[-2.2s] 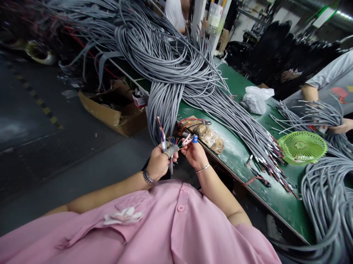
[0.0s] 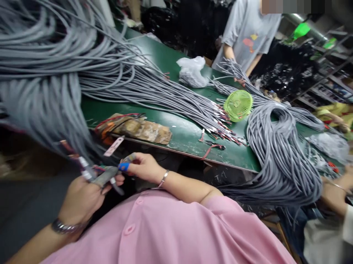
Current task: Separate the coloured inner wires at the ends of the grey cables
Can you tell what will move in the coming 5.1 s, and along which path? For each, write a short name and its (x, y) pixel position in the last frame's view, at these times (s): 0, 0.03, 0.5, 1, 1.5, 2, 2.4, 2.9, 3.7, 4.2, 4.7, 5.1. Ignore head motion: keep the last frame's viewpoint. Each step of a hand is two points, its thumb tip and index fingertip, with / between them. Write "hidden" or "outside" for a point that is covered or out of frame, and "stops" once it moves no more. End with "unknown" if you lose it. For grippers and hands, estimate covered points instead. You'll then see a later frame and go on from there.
grey cable with coloured inner wires: (103, 175) (100, 176) (79, 182) (68, 178) (84, 169) (81, 173) (78, 172) (84, 171) (85, 174) (107, 179) (110, 185) (76, 205)
right hand: (116, 169)/(123, 165) (116, 169)/(123, 165) (97, 168)/(105, 167) (125, 138)/(117, 150) (116, 136)/(113, 145) (126, 132)/(113, 146) (115, 139)/(112, 146) (115, 138)/(113, 146) (131, 149)/(129, 151) (119, 170)/(115, 164) (126, 167)/(128, 173) (104, 177)/(111, 181)

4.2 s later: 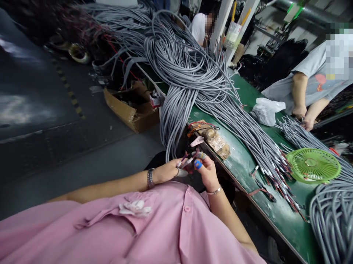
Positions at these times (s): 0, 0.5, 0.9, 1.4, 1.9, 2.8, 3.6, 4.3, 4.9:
grey cable with coloured inner wires: (185, 163) (187, 169) (170, 169) (179, 159) (177, 156) (173, 154) (177, 148) (178, 149) (174, 152)
left hand: (189, 175)/(194, 170) (184, 167)/(191, 161) (176, 152)/(182, 149) (188, 161)/(186, 162) (187, 157)/(184, 159) (182, 153)/(180, 155) stops
right hand: (196, 162)/(193, 156) (200, 163)/(196, 168) (188, 161)/(186, 165) (191, 157)/(191, 158) (190, 153)/(191, 155) (185, 159)/(187, 163) (202, 142)/(197, 147) (206, 139)/(195, 142) (202, 139)/(195, 142)

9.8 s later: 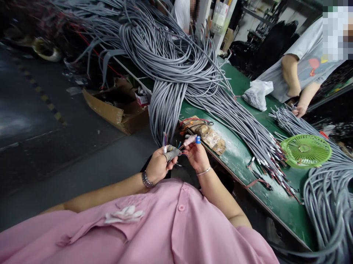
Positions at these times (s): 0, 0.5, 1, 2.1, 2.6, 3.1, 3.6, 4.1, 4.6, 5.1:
right hand: (197, 137)/(190, 140) (194, 138)/(189, 140) (196, 138)/(187, 142) (184, 156)/(185, 155) (183, 153)/(183, 155) (189, 149)/(184, 152) (183, 152)/(184, 153) (183, 151)/(185, 153) (199, 142)/(190, 146) (197, 136)/(188, 138)

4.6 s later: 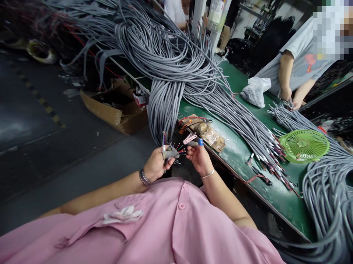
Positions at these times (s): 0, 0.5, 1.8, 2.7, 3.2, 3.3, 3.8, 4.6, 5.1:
grey cable with coloured inner wires: (165, 152) (170, 149) (170, 149) (168, 148) (169, 149) (169, 150) (176, 158) (173, 156) (168, 153)
left hand: (176, 151)/(175, 155) (181, 147)/(179, 151) (180, 148)/(178, 151) (178, 146)/(177, 149) (179, 148)/(177, 151) (179, 149)/(177, 152) (182, 161)/(181, 164) (181, 157)/(180, 163) (177, 152)/(176, 156)
right hand: (198, 139)/(189, 144) (196, 134)/(187, 136) (194, 135)/(188, 138) (195, 135)/(187, 137) (197, 134)/(187, 138) (197, 135)/(185, 141) (180, 154)/(181, 155) (181, 150)/(182, 152) (183, 150)/(183, 152)

